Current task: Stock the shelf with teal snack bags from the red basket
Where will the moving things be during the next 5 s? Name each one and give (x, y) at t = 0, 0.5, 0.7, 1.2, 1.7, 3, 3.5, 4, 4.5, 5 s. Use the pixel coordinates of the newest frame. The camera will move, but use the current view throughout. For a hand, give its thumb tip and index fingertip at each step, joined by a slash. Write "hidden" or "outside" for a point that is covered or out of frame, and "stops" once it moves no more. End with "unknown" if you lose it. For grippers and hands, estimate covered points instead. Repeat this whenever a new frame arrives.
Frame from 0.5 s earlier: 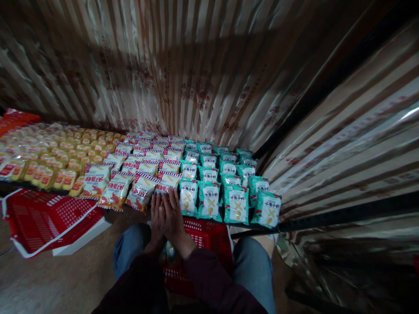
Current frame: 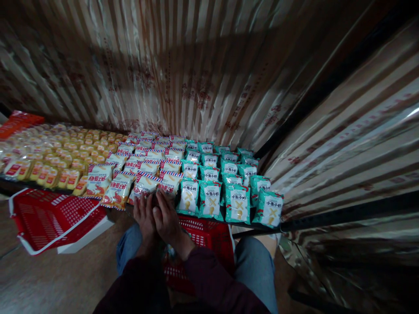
left hand: (157, 209)/(153, 197) (145, 201)/(137, 189) (146, 199)/(138, 186) (143, 199)/(133, 187) (121, 201)/(107, 195) (123, 190)/(110, 181) (125, 181)/(111, 173) unknown
right hand: (154, 210)/(155, 192) (145, 204)/(148, 188) (147, 201)/(150, 185) (147, 206)/(148, 190) (130, 205)/(126, 191) (139, 195)/(138, 180) (140, 195)/(138, 180) stops

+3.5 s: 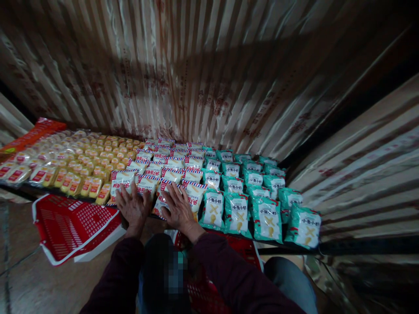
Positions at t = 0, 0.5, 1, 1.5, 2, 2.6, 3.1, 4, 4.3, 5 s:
right hand: (163, 208)/(161, 192) (163, 208)/(161, 191) (163, 207)/(162, 190) (165, 207)/(162, 192) (162, 210)/(162, 193) (164, 210)/(161, 193) (172, 214)/(169, 199) (174, 213)/(175, 197) stops

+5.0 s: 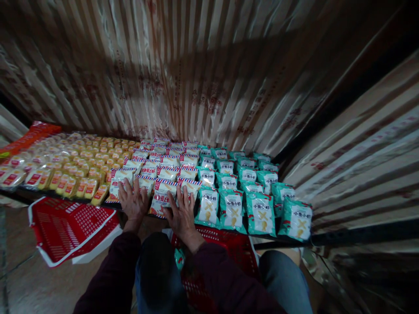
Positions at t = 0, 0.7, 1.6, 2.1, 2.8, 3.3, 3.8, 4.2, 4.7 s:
left hand: (144, 188)/(136, 178) (156, 197)/(149, 182) (174, 202)/(167, 188) (174, 202)/(168, 188) (180, 203)/(176, 190) (185, 208)/(182, 194) (212, 223)/(214, 208) (212, 218)/(215, 204) (212, 217)/(214, 203)
right hand: (166, 208)/(167, 192) (182, 213)/(182, 197) (198, 214)/(199, 200) (197, 214)/(199, 200) (193, 207)/(195, 193) (201, 214)/(203, 199) (224, 214)/(229, 201) stops

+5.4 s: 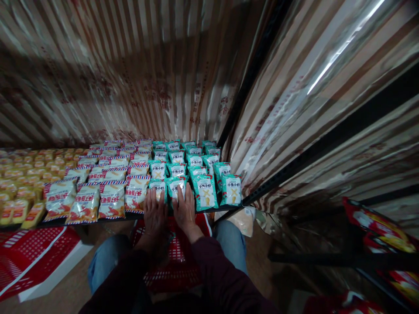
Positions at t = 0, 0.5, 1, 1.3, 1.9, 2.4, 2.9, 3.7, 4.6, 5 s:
teal snack bag: (205, 193) (205, 193) (205, 193) (205, 193) (205, 193) (205, 193) (205, 193) (203, 190) (199, 185) (198, 186)
left hand: (165, 205)/(164, 192) (167, 205)/(163, 192) (167, 204)/(162, 191) (167, 200)/(161, 187) (167, 195)/(164, 182) (166, 196)/(163, 184) (166, 200)/(162, 187) (200, 215)/(203, 201) (197, 201)/(202, 188) (199, 199)/(203, 187)
right hand: (175, 199)/(178, 186) (173, 200)/(180, 186) (173, 198)/(183, 184) (175, 195)/(185, 181) (175, 189)/(184, 177) (174, 191)/(184, 179) (174, 194)/(184, 181) (206, 199)/(214, 188) (202, 188)/(210, 179) (202, 187)/(210, 179)

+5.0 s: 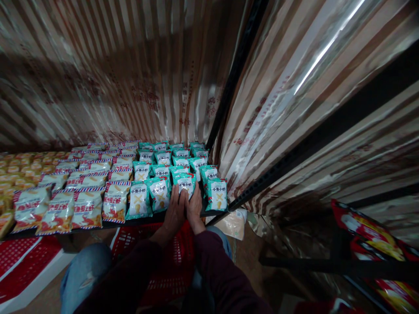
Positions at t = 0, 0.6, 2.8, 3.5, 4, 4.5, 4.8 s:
teal snack bag: hidden hidden hidden hidden (159, 251) (163, 248) (164, 244)

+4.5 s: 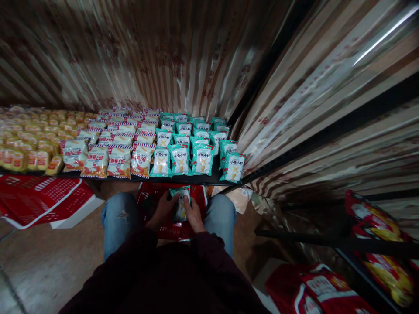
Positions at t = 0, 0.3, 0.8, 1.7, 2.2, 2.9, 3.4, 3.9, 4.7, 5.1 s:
left hand: (179, 195)/(177, 194) (182, 200)/(178, 195) (174, 198)/(176, 200) (170, 199)/(171, 196) (178, 202)/(181, 204) (181, 206)/(179, 199) (179, 205)/(179, 200) stops

